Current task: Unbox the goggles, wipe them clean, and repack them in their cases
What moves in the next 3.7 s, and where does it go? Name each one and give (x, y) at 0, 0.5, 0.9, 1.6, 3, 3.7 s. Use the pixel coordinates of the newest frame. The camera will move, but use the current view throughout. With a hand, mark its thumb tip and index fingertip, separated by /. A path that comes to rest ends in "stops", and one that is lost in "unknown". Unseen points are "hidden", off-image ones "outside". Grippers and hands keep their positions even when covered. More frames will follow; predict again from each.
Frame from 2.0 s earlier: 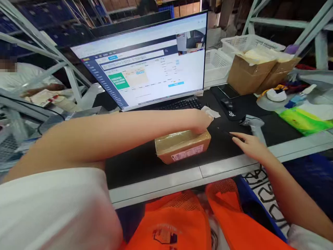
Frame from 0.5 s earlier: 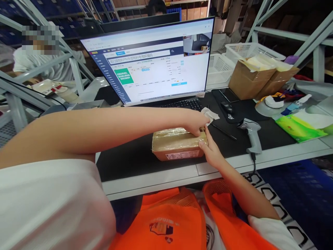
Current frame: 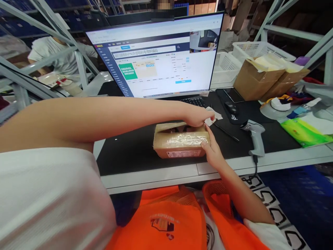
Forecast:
brown cardboard shipping box: (181, 141) (180, 139) (180, 138) (180, 136) (179, 145) (177, 135)
left hand: (199, 124)/(213, 120) (190, 115)/(188, 118) (169, 146)/(174, 145) (145, 147)/(146, 146) (169, 173)/(171, 142) (129, 147)/(138, 122)
right hand: (202, 141)/(205, 124) (204, 153)/(204, 152) (218, 153)/(207, 152) (221, 140)/(216, 139) (193, 159)/(188, 148) (216, 151)/(214, 148)

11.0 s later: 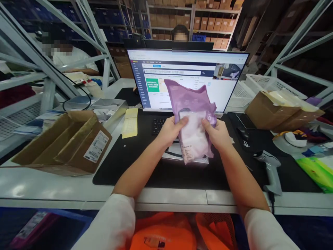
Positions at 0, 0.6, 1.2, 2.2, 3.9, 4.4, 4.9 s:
purple plastic pouch: (191, 122) (182, 123) (177, 120) (194, 100) (175, 104) (181, 110) (187, 115)
gray barcode scanner: (271, 169) (271, 169) (271, 169) (271, 169) (271, 169) (285, 175) (246, 168)
left hand: (189, 117)/(187, 120) (165, 104)/(169, 109) (163, 102)/(160, 101) (187, 120)/(180, 111) (171, 108)/(173, 108) (177, 113)/(178, 113) (186, 119)/(187, 118)
right hand: (202, 119)/(206, 128) (193, 133)/(198, 138) (197, 127)/(198, 135) (200, 129)/(202, 134) unknown

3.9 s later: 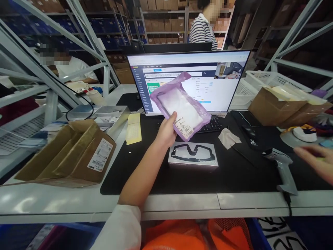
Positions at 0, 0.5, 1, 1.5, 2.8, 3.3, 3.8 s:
silver goggles box sleeve: (193, 156) (193, 156) (193, 156) (193, 156) hidden (204, 161) (193, 158)
purple plastic pouch: (181, 106) (187, 112) (192, 117) (215, 140) hidden hidden hidden
gray barcode scanner: (283, 168) (300, 173) (260, 169) (291, 168) stops
left hand: (176, 111)/(178, 110) (182, 116)/(183, 115) (192, 121)/(192, 119) (207, 135)/(208, 135) unknown

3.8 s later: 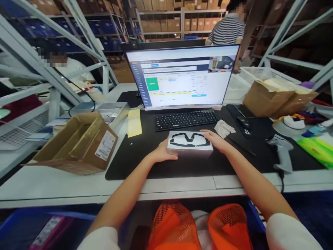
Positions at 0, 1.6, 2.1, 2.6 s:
silver goggles box sleeve: (189, 144) (192, 131) (179, 118) (198, 127)
right hand: (203, 131)/(200, 130) (202, 133)/(197, 134) (202, 134)/(196, 133) (198, 134)/(193, 133)

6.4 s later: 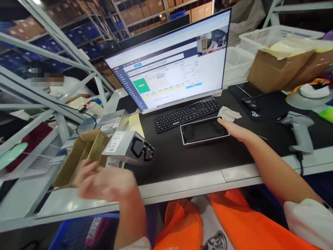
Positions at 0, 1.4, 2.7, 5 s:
silver inner box tray: (205, 131) (213, 129) (198, 127) (176, 135)
black goggles case: (205, 130) (174, 135) (206, 157) (207, 147)
left hand: (117, 165)/(111, 143) (169, 144)/(157, 129) (197, 164)/(195, 148) (171, 187)/(171, 173)
right hand: (216, 118)/(213, 122) (218, 116)/(212, 116) (216, 116)/(212, 116) (218, 153)/(214, 143)

